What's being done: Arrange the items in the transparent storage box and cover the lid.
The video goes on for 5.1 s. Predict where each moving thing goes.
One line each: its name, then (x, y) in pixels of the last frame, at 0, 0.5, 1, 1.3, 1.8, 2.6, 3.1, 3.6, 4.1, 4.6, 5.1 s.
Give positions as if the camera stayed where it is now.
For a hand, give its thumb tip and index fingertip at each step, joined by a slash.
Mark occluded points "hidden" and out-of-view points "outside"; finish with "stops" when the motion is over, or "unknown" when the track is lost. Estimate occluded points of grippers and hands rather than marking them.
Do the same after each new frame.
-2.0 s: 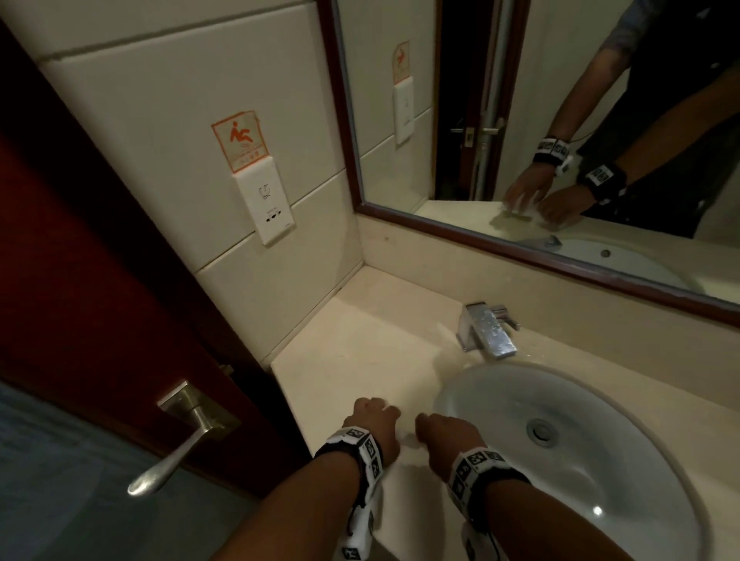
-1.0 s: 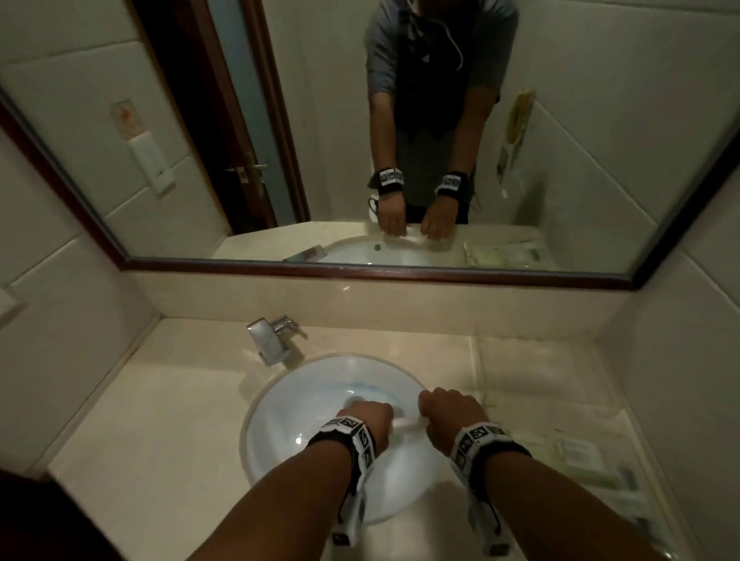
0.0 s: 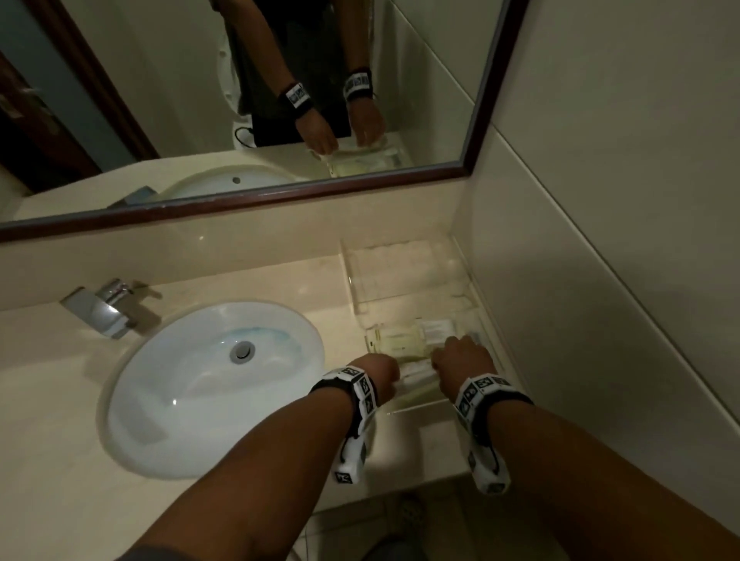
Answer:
left hand: (391, 383)/(390, 379) (402, 390)/(405, 387) (404, 394)/(399, 396) (404, 397)/(404, 391) (409, 404)/(402, 385) (427, 394)/(409, 346) (427, 386)/(408, 344) (431, 395)/(410, 354) (429, 414)/(406, 344) (437, 380)/(413, 336) (434, 366)/(422, 336)
right hand: (450, 371)/(442, 361) (456, 388)/(445, 367) (446, 395)/(442, 379) (448, 402)/(443, 378) (452, 400)/(448, 379) (433, 386)/(427, 341) (441, 383)/(432, 349) (445, 389)/(440, 338) (441, 401)/(433, 333) (431, 369)/(428, 330) (434, 358)/(431, 327)

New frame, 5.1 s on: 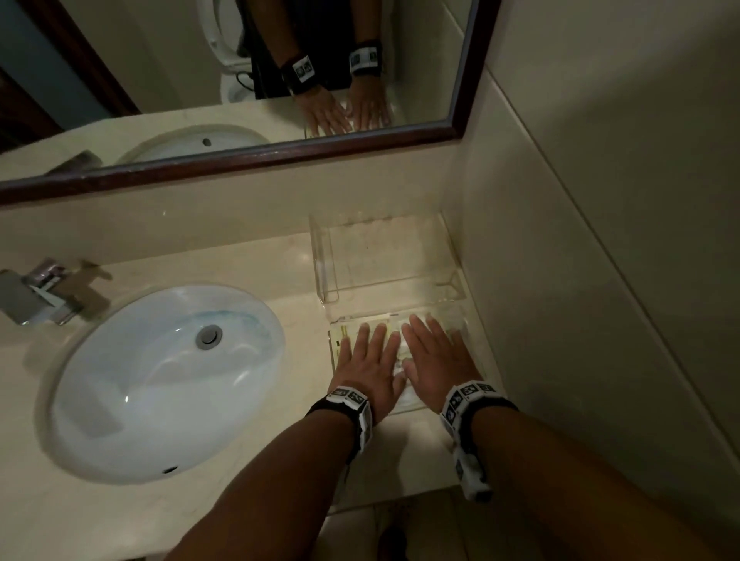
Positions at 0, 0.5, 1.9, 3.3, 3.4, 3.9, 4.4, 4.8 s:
transparent storage box tray with toiletries: (400, 363) (400, 363) (400, 363) (400, 363) (400, 363) (402, 366) (403, 362) (398, 342)
left hand: (404, 370)/(394, 332) (400, 364)/(392, 328) (396, 359)/(392, 327) (390, 368)/(380, 330) (386, 369)/(369, 329) (390, 423)/(354, 345) (391, 425)/(358, 349) (387, 406)/(357, 333)
right hand: (405, 360)/(406, 322) (404, 356)/(405, 320) (401, 356)/(402, 321) (406, 361)/(413, 321) (412, 364)/(420, 324) (409, 399)/(430, 335) (435, 414)/(428, 340) (435, 390)/(427, 321)

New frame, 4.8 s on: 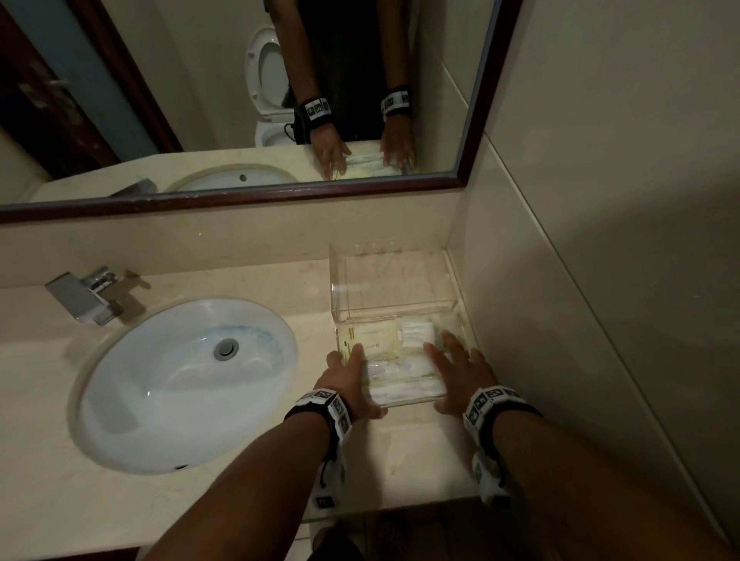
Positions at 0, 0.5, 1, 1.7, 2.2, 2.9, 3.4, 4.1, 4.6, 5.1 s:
transparent storage box tray with toiletries: (401, 360) (400, 347) (397, 334) (392, 317) (392, 315) (390, 301) (388, 290) (385, 277) stops
left hand: (388, 416)/(364, 348) (385, 397)/(363, 334) (380, 379)/(362, 326) (377, 358)/(348, 299) (372, 359)/(345, 302) (362, 339)/(349, 303) (354, 323)/(357, 293) (347, 305)/(359, 283) (352, 311)/(357, 282) (312, 298)/(308, 274)
right hand: (432, 406)/(428, 342) (431, 393)/(422, 334) (429, 378)/(421, 323) (427, 356)/(423, 302) (424, 352)/(422, 297) (419, 330)/(423, 291) (415, 320)/(418, 284) (422, 327)/(419, 305) (413, 314)/(414, 285) (380, 314)/(384, 279)

